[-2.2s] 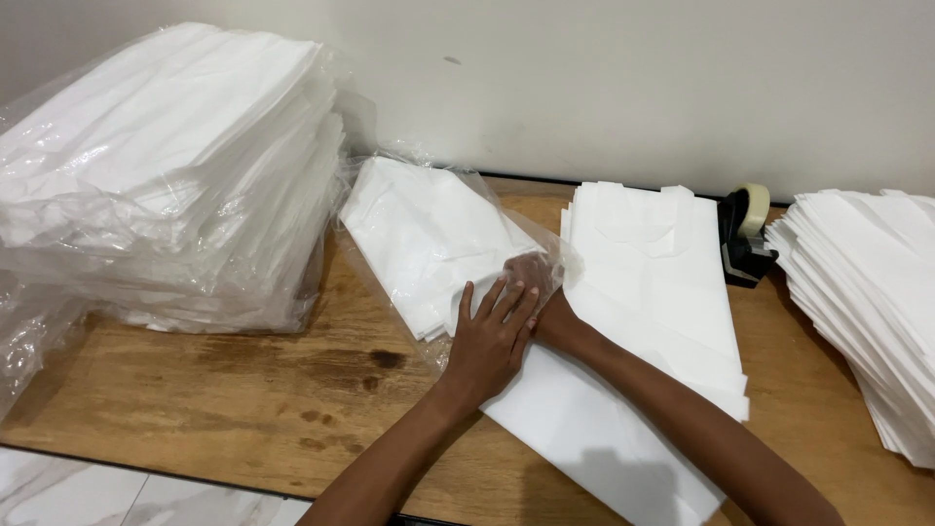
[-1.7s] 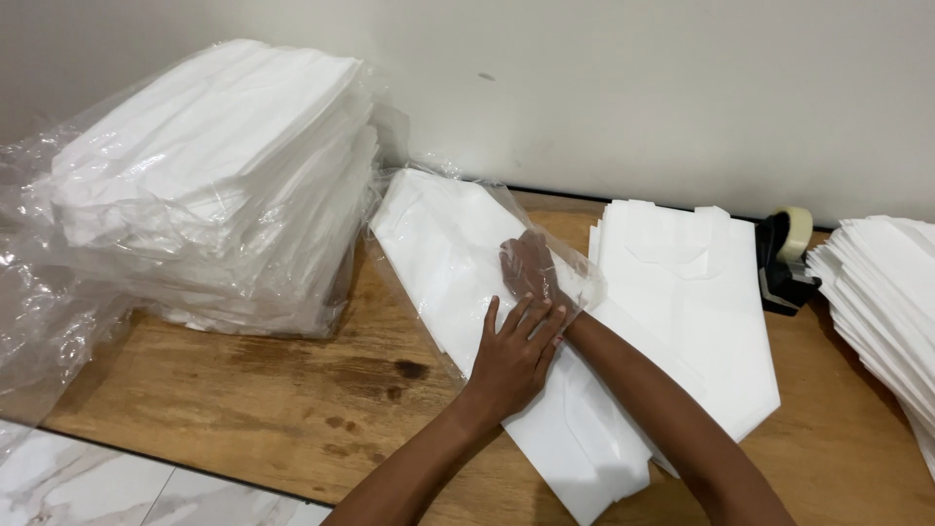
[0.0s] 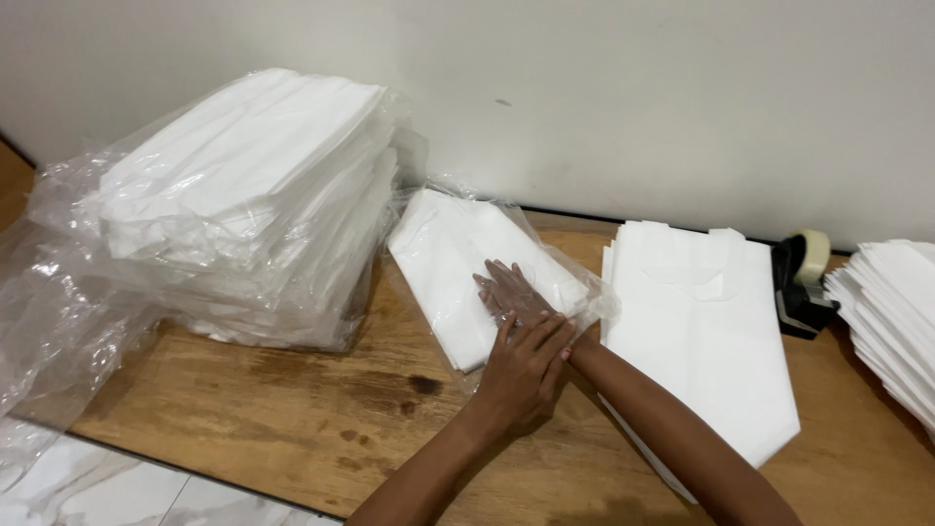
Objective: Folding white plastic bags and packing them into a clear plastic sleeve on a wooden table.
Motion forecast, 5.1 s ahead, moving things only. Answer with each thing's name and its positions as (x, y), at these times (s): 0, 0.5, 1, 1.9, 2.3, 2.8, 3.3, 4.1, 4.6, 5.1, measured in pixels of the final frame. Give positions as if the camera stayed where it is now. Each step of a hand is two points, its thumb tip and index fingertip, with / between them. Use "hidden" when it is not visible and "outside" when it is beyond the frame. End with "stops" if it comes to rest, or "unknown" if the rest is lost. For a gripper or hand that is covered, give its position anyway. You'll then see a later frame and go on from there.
white bag with handles: (701, 336) (701, 336) (701, 336) (742, 472) (742, 476) (670, 457) (568, 396) (562, 381) (504, 295) (482, 276)
left hand: (566, 354)/(576, 324) (574, 371)/(583, 346) (573, 375)/(577, 363) (559, 357)/(573, 337) (556, 349)/(565, 335) (566, 354)/(572, 326) (567, 358)/(572, 331) (573, 368)/(581, 343) (571, 359)/(580, 333) (566, 354)/(575, 326)
right hand: (513, 270)/(489, 262) (605, 391)/(585, 364) (671, 418)/(660, 381) (621, 440)/(629, 423) (579, 402)/(564, 383) (547, 336)/(541, 338) (482, 275)/(484, 264) (561, 420)/(558, 384) (501, 329)/(492, 296) (478, 290)/(476, 262)

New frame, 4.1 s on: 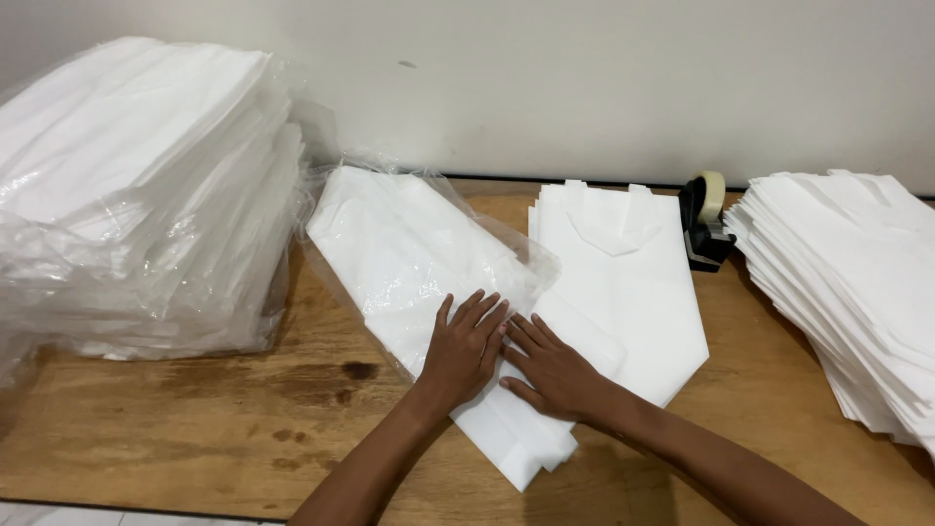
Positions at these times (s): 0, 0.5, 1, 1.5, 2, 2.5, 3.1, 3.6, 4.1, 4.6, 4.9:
white bag with handles: (489, 343) (428, 267) (406, 250) stops
white bag with handles: (621, 289) (621, 289) (621, 289) (621, 289) (621, 289) (635, 301) (647, 384) (626, 413) (628, 414) (622, 395) (639, 402)
left hand: (503, 329)/(509, 304) (499, 320)/(506, 295) (492, 317)/(499, 287) (498, 326)/(504, 300) (501, 330)/(503, 315) (499, 326)/(504, 313) (496, 327)/(504, 310) (490, 316)/(498, 304) (465, 301)/(482, 284) stops
right hand: (498, 381)/(494, 347) (435, 301)/(421, 269) (407, 265)/(402, 237) (508, 337)/(511, 330) (584, 353)/(573, 329) (584, 377)/(572, 355) (557, 409)/(550, 366) (509, 389)/(498, 356) (506, 351)/(508, 345) (514, 309)/(516, 296) (533, 308)/(541, 299)

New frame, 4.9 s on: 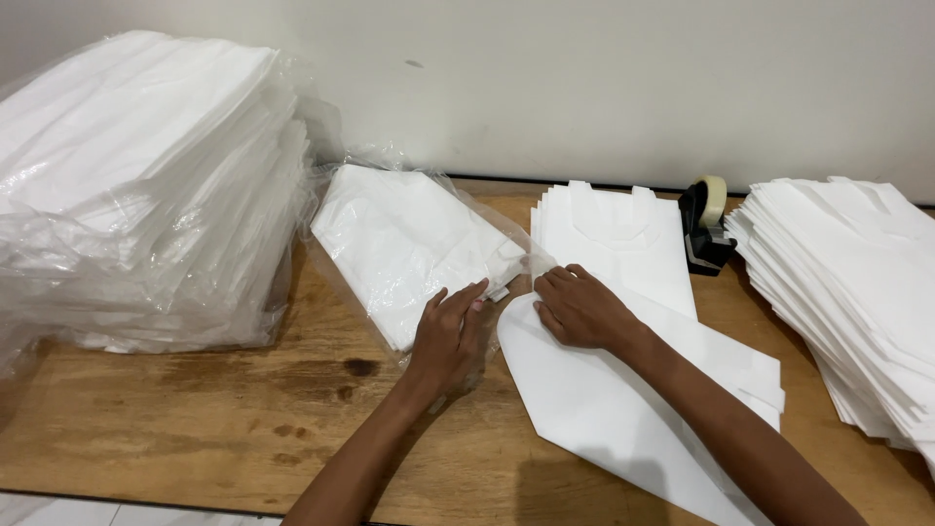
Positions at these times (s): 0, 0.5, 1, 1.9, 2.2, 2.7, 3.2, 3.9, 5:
white bag with handles: (643, 402) (597, 396) (515, 354) (479, 321) (448, 269) (418, 252) stops
white bag with handles: (619, 260) (619, 260) (619, 260) (619, 260) (619, 260) (619, 260) (619, 260) (658, 338) (658, 437)
left hand: (477, 301)/(488, 281) (493, 310)/(501, 283) (499, 315)/(505, 289) (506, 320)/(510, 296) (504, 317)/(507, 292) (498, 314)/(503, 286) (504, 323)/(510, 294) (507, 329)/(516, 314) (502, 321)/(514, 304)
right hand: (537, 307)/(544, 299) (489, 303)/(501, 312) (443, 236)/(448, 228) (486, 359)/(483, 328) (455, 304)/(440, 276) (408, 266)/(405, 238) (502, 324)/(477, 296) (587, 352)/(594, 332) (639, 312)/(630, 301)

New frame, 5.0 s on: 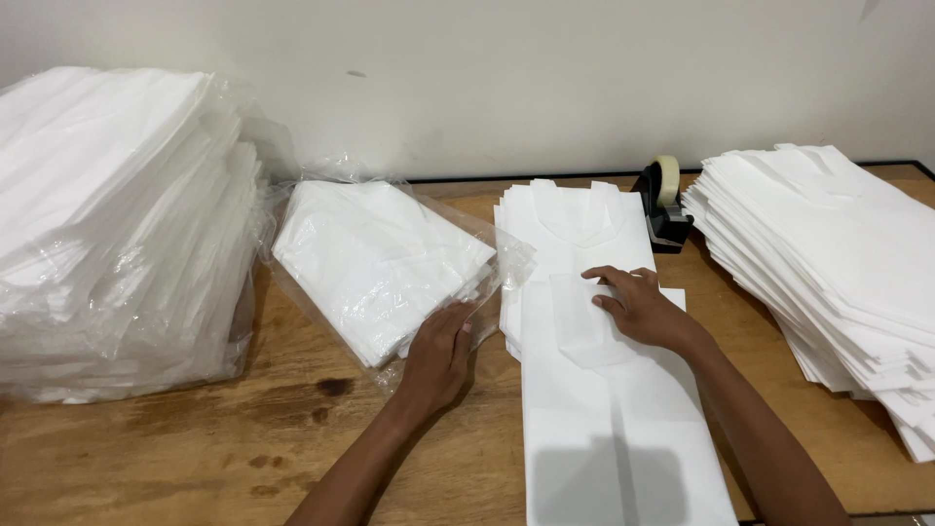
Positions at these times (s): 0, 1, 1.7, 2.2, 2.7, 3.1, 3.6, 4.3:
clear plastic sleeve: (392, 275) (381, 262) (376, 258) (382, 262) (378, 258) (380, 260) (390, 270) (390, 270)
white bag with handles: (619, 424) (503, 383) (434, 324) (424, 305) (381, 262) stops
white bag with handles: (576, 237) (576, 237) (576, 237) (576, 237) (576, 237) (576, 237) (576, 237) (598, 325)
left hand: (465, 324)/(477, 306) (469, 309)/(476, 279) (459, 310)/(469, 282) (461, 310)/(472, 287) (454, 317)/(462, 287) (457, 320)/(469, 291) (479, 335)/(485, 315) (481, 339)/(488, 322)
right hand: (602, 300)/(594, 289) (425, 236)/(432, 255) (400, 265)/(384, 239) (436, 311)/(418, 288) (384, 265)/(366, 251) (424, 304)/(395, 278) (535, 323)/(524, 302) (559, 338)/(560, 321)

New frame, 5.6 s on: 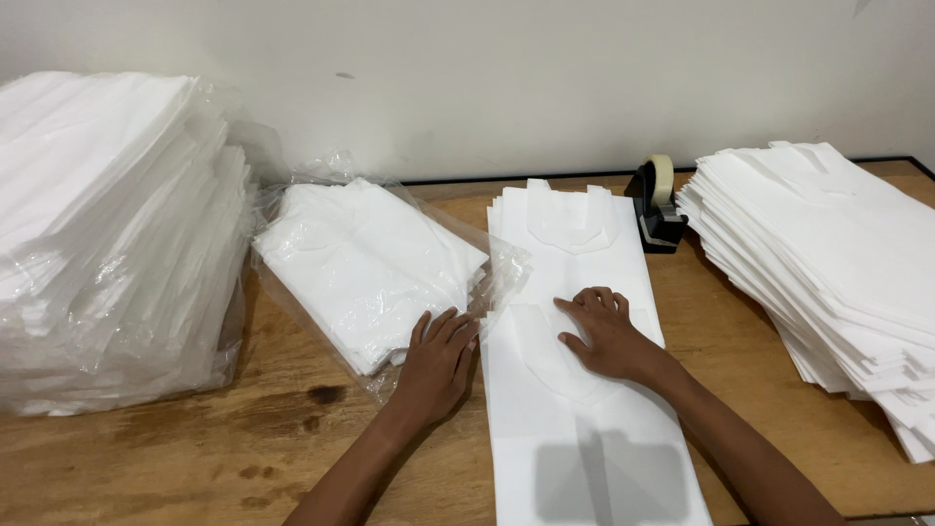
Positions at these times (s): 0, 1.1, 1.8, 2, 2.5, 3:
white bag with handles: (590, 431) (503, 443) (477, 397) (484, 394) (433, 337) (443, 353)
left hand: (470, 347)/(479, 326) (451, 325)/(458, 296) (458, 329)/(465, 301) (448, 324)/(455, 297) (457, 333)/(464, 303) (450, 328)/(461, 299)
right hand: (566, 336)/(558, 307) (462, 323)/(456, 323) (399, 280)/(406, 274) (393, 295)/(393, 291) (347, 255)/(349, 256) (376, 264)/(371, 250)

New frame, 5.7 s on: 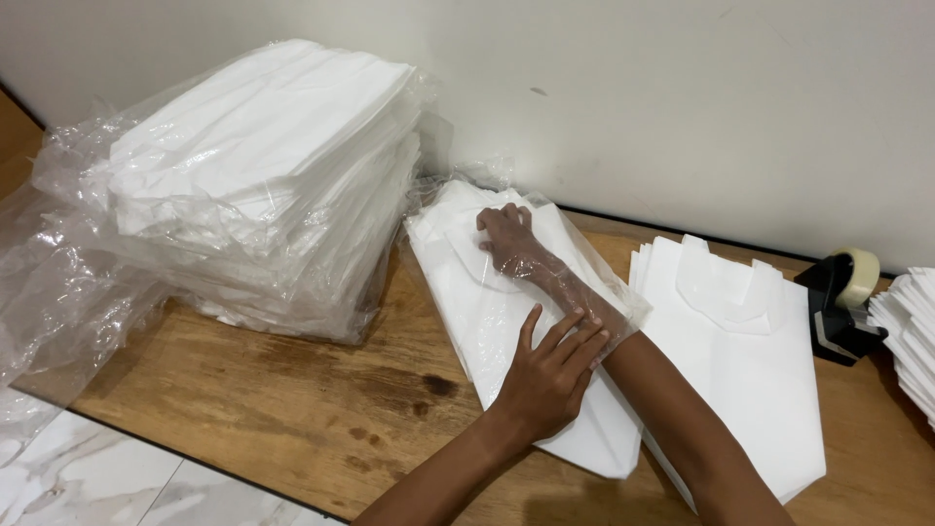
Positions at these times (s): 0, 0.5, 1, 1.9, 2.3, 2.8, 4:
clear plastic sleeve: (516, 283) (518, 287) (518, 286) (523, 288) (527, 291) stops
white bag with handles: (541, 336) (523, 301) (518, 300) (509, 289) (511, 288) (522, 289) (522, 289)
white bag with handles: (733, 365) (733, 365) (733, 365) (733, 365) (733, 365) (733, 365) (748, 437)
left hand: (593, 362)/(608, 333) (599, 363)/(613, 337) (594, 359)/(610, 335) (606, 377)/(624, 351) (614, 385)/(625, 356) (610, 395)/(611, 357) (576, 349)/(589, 342)
right hand: (489, 247)/(482, 233) (466, 226)/(464, 211) (514, 340)/(513, 297) (507, 335)/(508, 292) (541, 330)/(535, 291) (647, 427)/(635, 394) (703, 466)/(703, 436)

